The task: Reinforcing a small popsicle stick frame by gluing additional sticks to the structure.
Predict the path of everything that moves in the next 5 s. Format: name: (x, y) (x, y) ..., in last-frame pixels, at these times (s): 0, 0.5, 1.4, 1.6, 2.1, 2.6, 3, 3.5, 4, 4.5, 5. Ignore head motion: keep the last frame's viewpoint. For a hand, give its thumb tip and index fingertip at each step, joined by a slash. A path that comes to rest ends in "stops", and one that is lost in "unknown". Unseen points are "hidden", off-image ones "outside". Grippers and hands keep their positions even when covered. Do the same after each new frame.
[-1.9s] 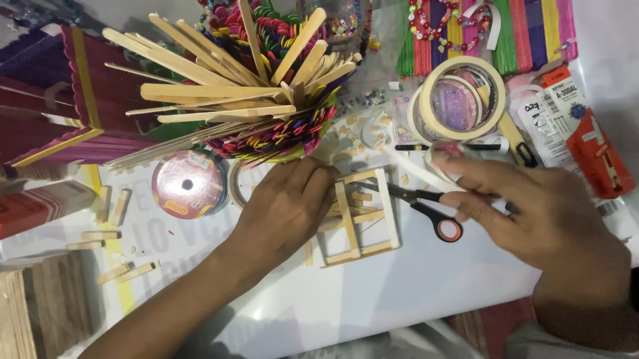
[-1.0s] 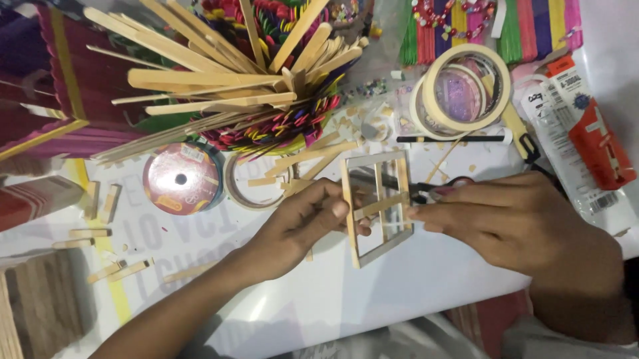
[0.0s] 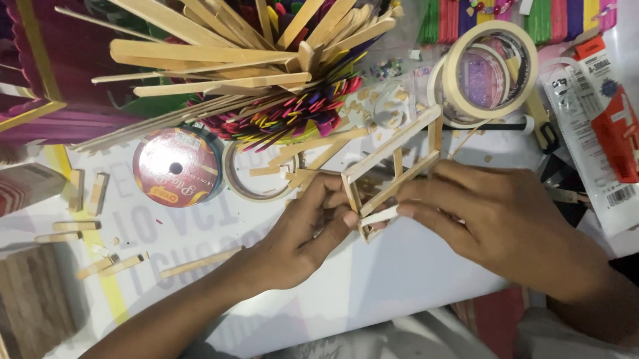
small popsicle stick frame: (396, 177) (390, 174) (386, 175) (383, 174) (388, 174) (387, 176) (386, 175) (385, 177) (386, 185) (384, 186) (386, 192)
left hand: (351, 215)/(356, 201) (346, 204)/(364, 191) (359, 217)/(365, 198) (355, 218)/(364, 196) (357, 218)/(369, 194) (366, 225)/(367, 196) (368, 224)/(368, 195) (359, 213)/(364, 198) (361, 217)/(367, 202) (358, 220)/(357, 209) (361, 223)/(360, 218)
right hand: (405, 209)/(397, 194) (406, 220)/(400, 210) (389, 195)/(403, 192) (402, 200)/(404, 198) (399, 192)/(396, 187) (391, 196)/(396, 190) (390, 195)/(397, 190) (376, 201)/(401, 195) (392, 208)/(401, 198) (442, 202)/(450, 186) (427, 187)/(449, 178)

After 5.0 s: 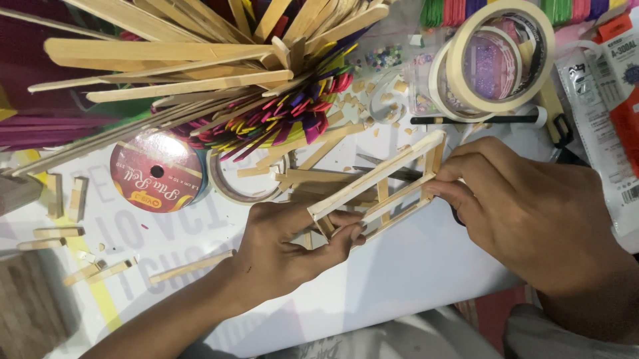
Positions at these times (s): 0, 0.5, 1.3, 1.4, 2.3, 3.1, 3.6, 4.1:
small popsicle stick frame: (381, 193) (380, 192) (372, 191) (377, 196) (385, 221) (367, 232) (386, 242) (389, 255)
left hand: (353, 229)/(352, 223) (351, 231)/(353, 224) (347, 226)/(345, 220) (350, 232)/(348, 223) (347, 260)/(343, 242) (325, 308)/(308, 264) (396, 247)/(395, 231) (398, 266)/(410, 237)
right hand: (425, 187)/(449, 178) (433, 178)/(458, 152) (452, 181)/(457, 176) (453, 184)/(450, 171) (449, 224)/(477, 223) (424, 242)/(451, 244) (412, 257)/(424, 246) (417, 267)/(416, 260)

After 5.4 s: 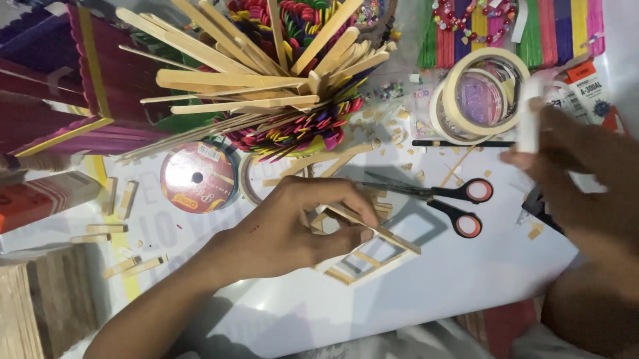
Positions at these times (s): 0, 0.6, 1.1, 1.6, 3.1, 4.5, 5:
small popsicle stick frame: (367, 246) (351, 247) (388, 211) (377, 194) (378, 202) (361, 194) (367, 196)
thin white double-sided tape roll: (533, 112) (589, 64) (585, 76) (585, 76) hidden hidden hidden
left hand: (370, 234)/(372, 227) (353, 224)/(354, 221) (351, 212)/(328, 212) (356, 203)/(346, 185) (332, 215)/(357, 191) (356, 195)/(349, 206) (356, 199)/(351, 206)
right hand: (513, 154)/(519, 117) (577, 91)/(600, 44) (424, 194)/(406, 146) (371, 196)/(367, 192) (370, 204)/(375, 209) (363, 195)/(381, 213) (391, 191)/(399, 202)

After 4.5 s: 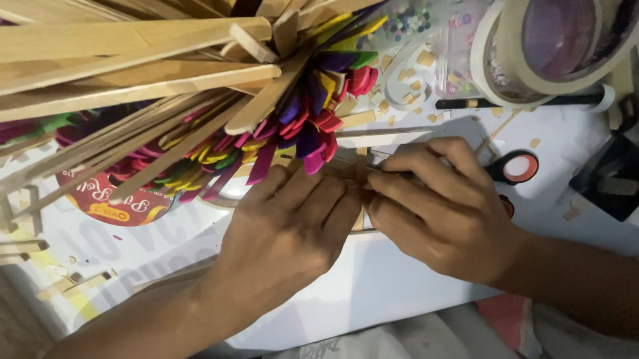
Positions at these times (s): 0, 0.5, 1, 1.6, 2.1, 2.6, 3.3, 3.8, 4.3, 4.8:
small popsicle stick frame: (361, 184) (370, 183) (375, 183) (377, 179) (371, 178) (363, 182) (353, 189) (349, 191) (332, 197) (352, 192)
left hand: (354, 188)/(345, 200) (354, 189)/(347, 199) (365, 184)/(367, 182) (366, 183)/(363, 187) (358, 186)/(365, 171) (328, 185)/(327, 204) (318, 191)/(314, 212) (261, 195)/(274, 193) (263, 183)/(291, 180) (269, 181)/(284, 193)
right hand: (365, 188)/(390, 211) (404, 174)/(414, 189) (412, 168)/(422, 190) (425, 170)/(435, 172) (381, 182)/(393, 190) (380, 177)/(394, 192) (384, 188)/(382, 185) (345, 196)/(351, 196) (324, 204)/(341, 208) (355, 190)/(335, 189)

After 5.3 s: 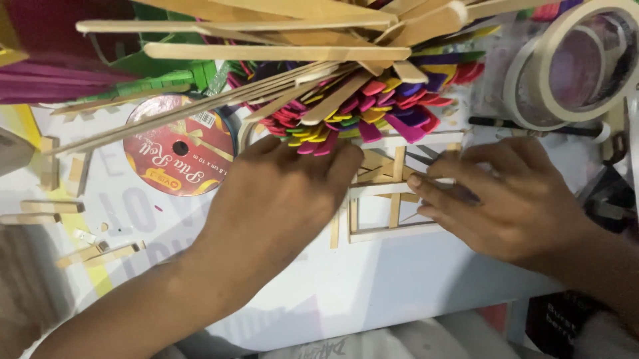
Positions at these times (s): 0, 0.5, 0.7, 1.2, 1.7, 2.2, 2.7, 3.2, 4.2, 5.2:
small popsicle stick frame: (397, 187) (406, 188) (442, 216) (429, 258) (403, 253) (393, 253) (391, 250) (395, 253) (408, 244) (420, 263)
left hand: (308, 163)/(332, 155) (345, 177)/(349, 136) (353, 214)/(356, 172) (368, 172)/(366, 175) (385, 258)/(383, 258) (363, 245)/(347, 270) (364, 262)/(366, 245) (383, 284)/(401, 235) (395, 285)/(402, 236) (429, 231)/(410, 231)
right hand: (419, 204)/(420, 188) (448, 158)/(450, 131) (491, 167)/(499, 143) (463, 212)/(463, 199) (427, 199)/(437, 203) (439, 212)/(427, 218) (444, 217)/(443, 217) (429, 209)/(430, 220) (441, 199)/(440, 189) (442, 227)/(446, 211)

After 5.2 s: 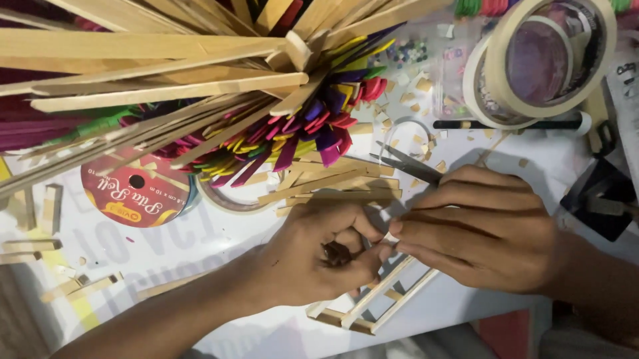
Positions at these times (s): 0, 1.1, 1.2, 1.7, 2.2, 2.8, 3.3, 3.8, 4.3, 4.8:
small popsicle stick frame: (377, 284) (375, 288) (378, 286) (385, 281) (390, 276) (391, 283) (377, 274) (370, 238) (405, 289) (394, 282)
left hand: (390, 248)/(369, 250) (387, 262)/(374, 253) (386, 257)/(377, 249) (387, 248)/(369, 239) (379, 244)/(375, 224) (380, 248)/(365, 238) (367, 227)/(346, 222) (280, 216)/(274, 207) (333, 236)/(352, 222) (381, 238)/(381, 229)
right hand: (397, 245)/(398, 229) (397, 239)/(400, 240) (402, 236)/(401, 219) (398, 247)/(399, 238) (408, 243)/(406, 236) (394, 243)/(397, 241) (384, 218)/(390, 214) (462, 195)/(458, 155) (437, 249)/(435, 209) (402, 251)/(401, 230)

